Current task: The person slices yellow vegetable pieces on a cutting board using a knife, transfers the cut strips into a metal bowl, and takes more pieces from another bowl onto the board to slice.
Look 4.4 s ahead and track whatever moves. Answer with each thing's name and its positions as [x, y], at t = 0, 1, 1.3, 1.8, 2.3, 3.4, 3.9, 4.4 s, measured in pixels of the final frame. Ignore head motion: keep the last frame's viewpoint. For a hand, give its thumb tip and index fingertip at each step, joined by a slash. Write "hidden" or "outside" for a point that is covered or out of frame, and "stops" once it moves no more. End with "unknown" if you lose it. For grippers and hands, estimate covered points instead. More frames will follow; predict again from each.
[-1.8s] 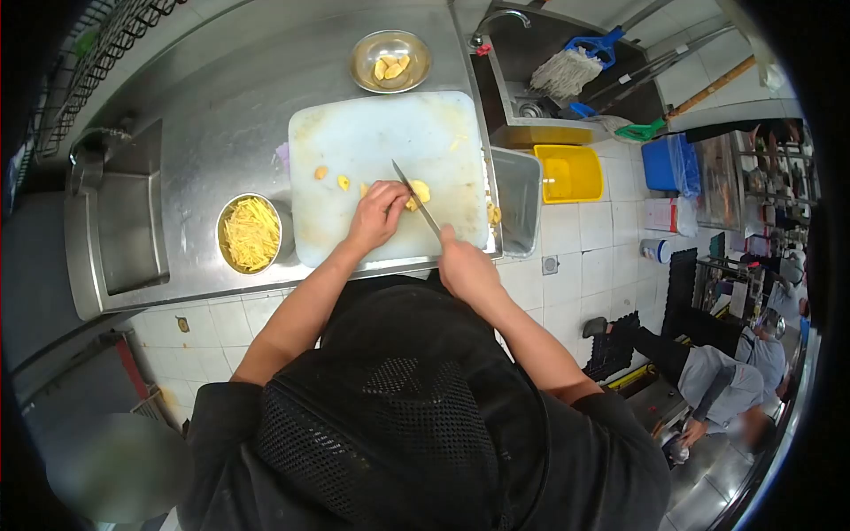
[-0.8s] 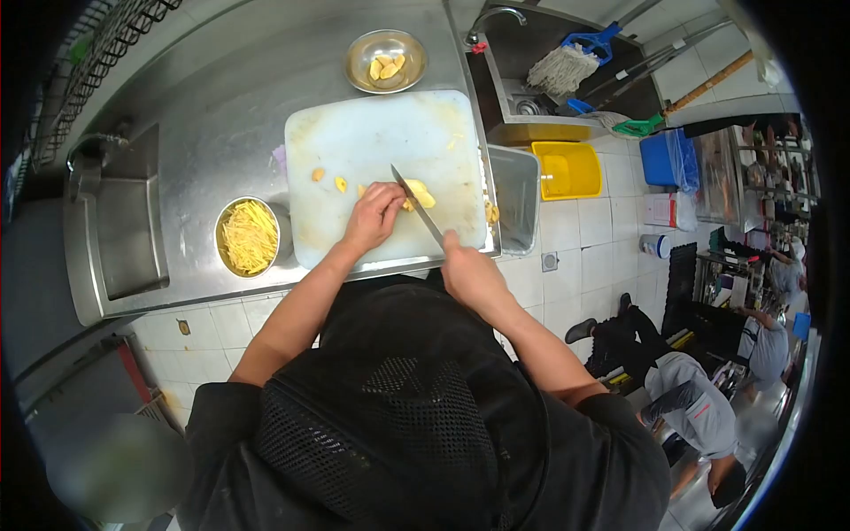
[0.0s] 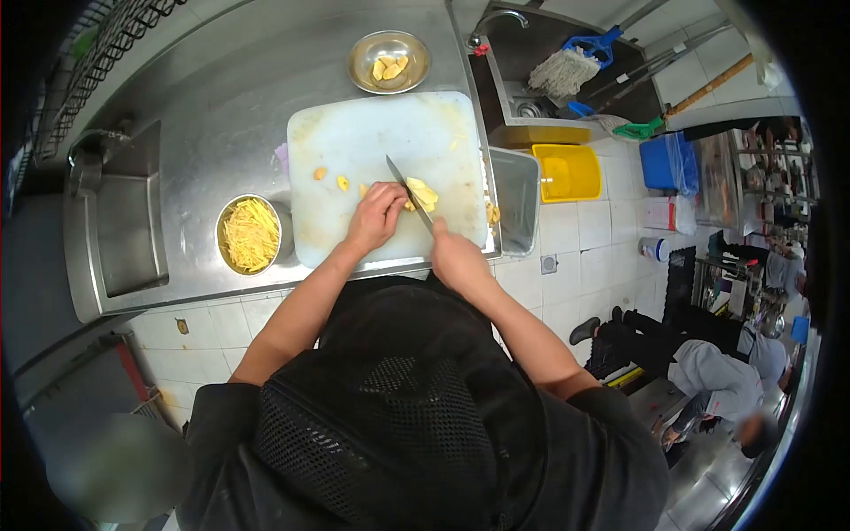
right hand: [441, 246]/[443, 233] [445, 250]/[448, 237] [452, 253]/[451, 238] [450, 252]/[449, 240] [433, 228]/[435, 217] [449, 246]/[448, 233] stops

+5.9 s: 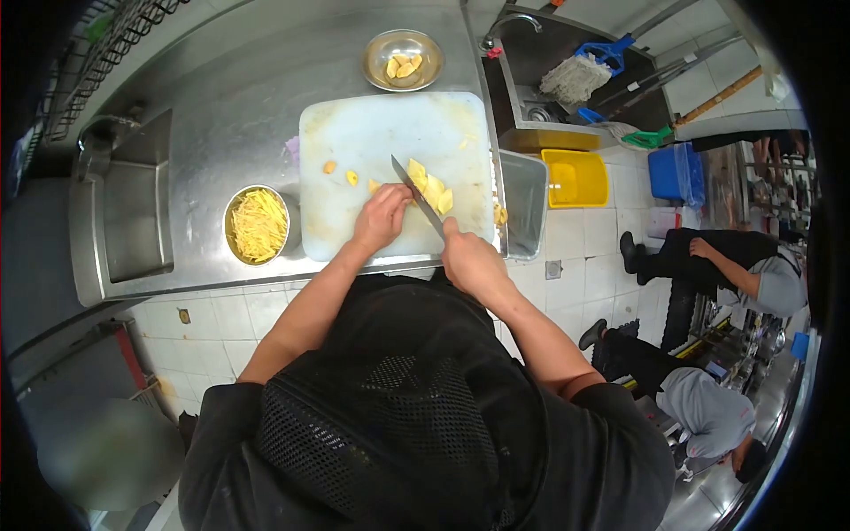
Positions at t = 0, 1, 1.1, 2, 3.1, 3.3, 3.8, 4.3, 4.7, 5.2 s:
cleaver with dark handle: [421, 199] [423, 197] [423, 198] [425, 195] [419, 171] [438, 175] [425, 196] [453, 153] stops
left hand: [404, 197]/[407, 194] [405, 198]/[408, 194] [405, 199]/[409, 195] [407, 201]/[414, 191] [406, 199]/[409, 194] [413, 200]/[410, 195] [358, 180]/[356, 175] [420, 197]/[418, 184] [415, 194]/[422, 159] [410, 187]/[419, 163]
right hand: [454, 246]/[454, 235] [450, 244]/[454, 233] [450, 245]/[454, 233] [452, 239]/[454, 229] [439, 213]/[447, 205] [453, 210]/[462, 204] [452, 239]/[464, 218] [465, 195]/[475, 182] [441, 209]/[452, 195] [437, 205]/[437, 199]

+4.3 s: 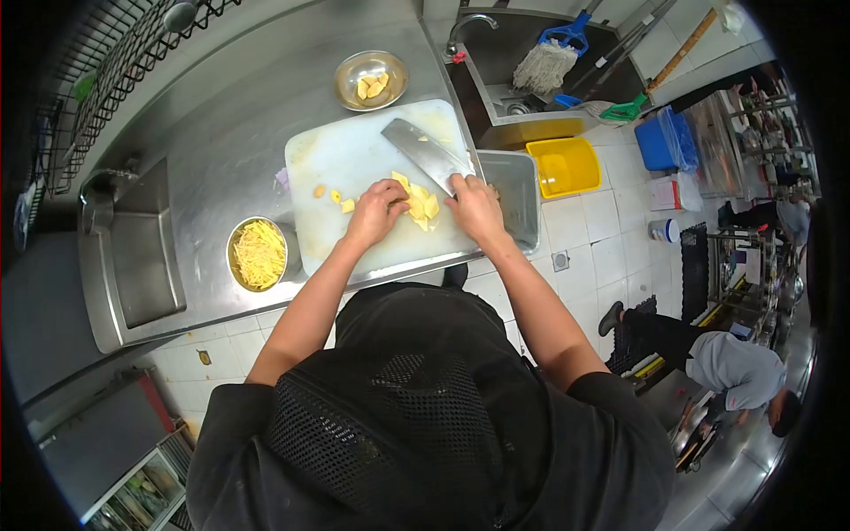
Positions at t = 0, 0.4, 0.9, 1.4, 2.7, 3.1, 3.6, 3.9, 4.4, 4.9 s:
cleaver with dark handle: [432, 159] [426, 158] [426, 158] [426, 158] [426, 158] [426, 158] [429, 162] [418, 181] [403, 182] [403, 176]
left hand: [406, 206]/[403, 194] [402, 204]/[402, 169] [396, 198]/[401, 174] [390, 193]/[400, 174] [397, 199]/[400, 185] [401, 202]/[404, 190] [396, 207]/[409, 193] stops
right hand: [449, 197]/[456, 183] [428, 214]/[437, 199] [423, 210]/[421, 205] [411, 208]/[414, 196] [430, 214]/[439, 199] [423, 221]/[423, 211] [452, 198]/[460, 182] [450, 226]/[454, 218] [445, 224]/[445, 220] [442, 216]/[440, 211]

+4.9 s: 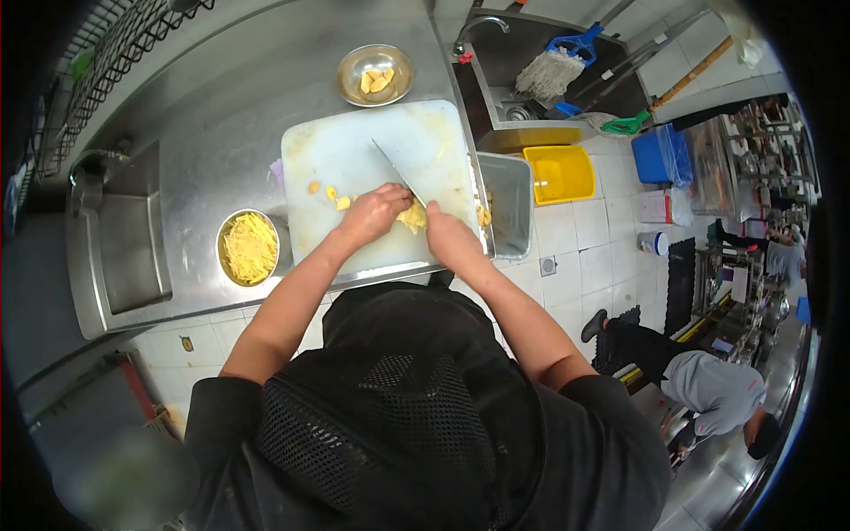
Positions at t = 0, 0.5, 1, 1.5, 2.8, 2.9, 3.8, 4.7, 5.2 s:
cleaver with dark handle: [401, 177] [406, 180] [401, 178] [409, 194] [399, 178] [402, 182] [400, 177] [407, 195] [398, 186]
right hand: [439, 220]/[437, 215] [439, 222]/[438, 218] [438, 223]/[438, 217] [443, 240]/[443, 234] [435, 225]/[433, 217] [435, 226]/[433, 218] [433, 221]/[431, 214] [442, 242]/[442, 236] [432, 239]/[432, 232]

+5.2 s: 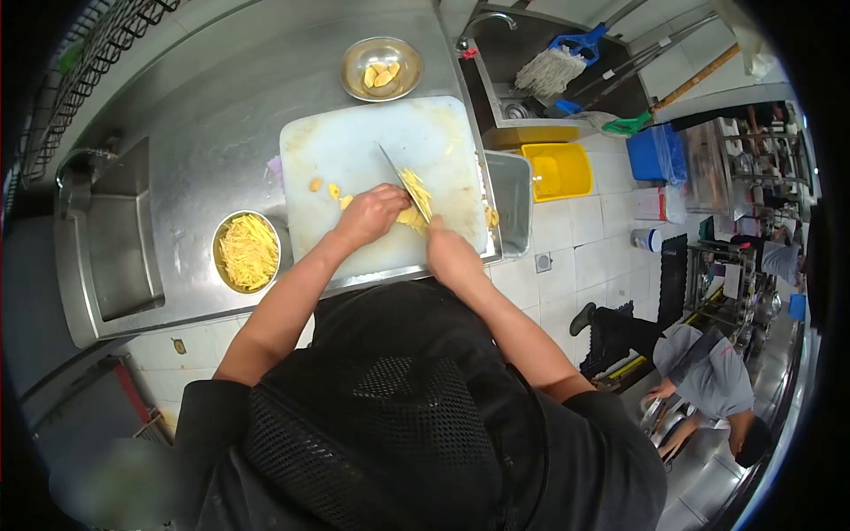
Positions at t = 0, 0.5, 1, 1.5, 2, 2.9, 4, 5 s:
cleaver with dark handle: [405, 186] [410, 191] [398, 173] [403, 182] [407, 199] [396, 173] [397, 185] [409, 205]
right hand: [441, 241]/[440, 233] [440, 239]/[439, 229] [432, 221]/[429, 212] [437, 227]/[438, 219] [438, 249]/[438, 242] [428, 219]/[426, 212] [425, 230]/[425, 221] [442, 259]/[440, 247]

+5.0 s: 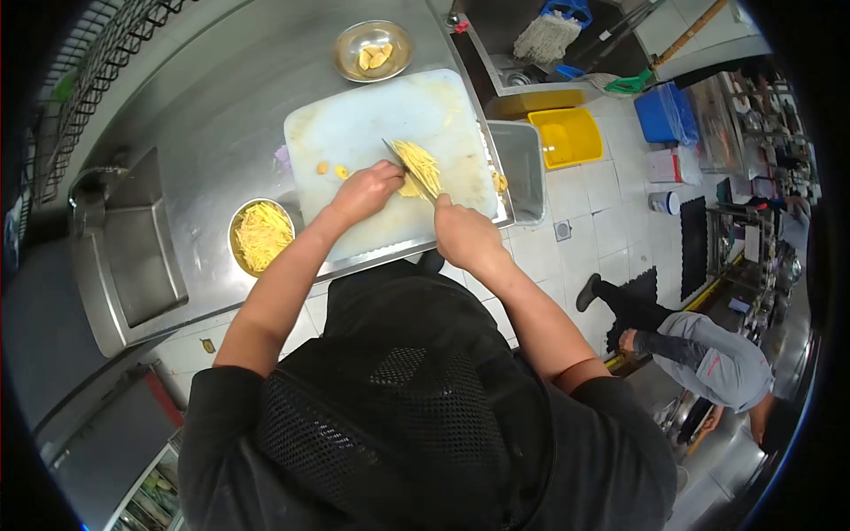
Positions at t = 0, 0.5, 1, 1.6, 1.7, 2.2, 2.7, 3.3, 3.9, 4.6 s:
cleaver with dark handle: [413, 175] [402, 170] [400, 162] [402, 169] [395, 154] [404, 173] [393, 149] [393, 145] [393, 147] [431, 142]
left hand: [390, 186]/[399, 181] [390, 183]/[397, 180] [389, 183]/[397, 179] [390, 185]/[397, 180] [390, 184]/[398, 178] [388, 186]/[396, 177] [390, 188]/[398, 183] [389, 186]/[397, 179] [386, 187]/[394, 180] [411, 176]/[413, 171]
right hand: [451, 225]/[449, 214] [432, 216]/[434, 215] [428, 203]/[430, 200] [431, 210]/[430, 206] [426, 201]/[425, 195] [430, 209]/[430, 203] [420, 190]/[419, 185] [417, 193]/[416, 184] [411, 191]/[413, 184] [459, 196]/[459, 175]

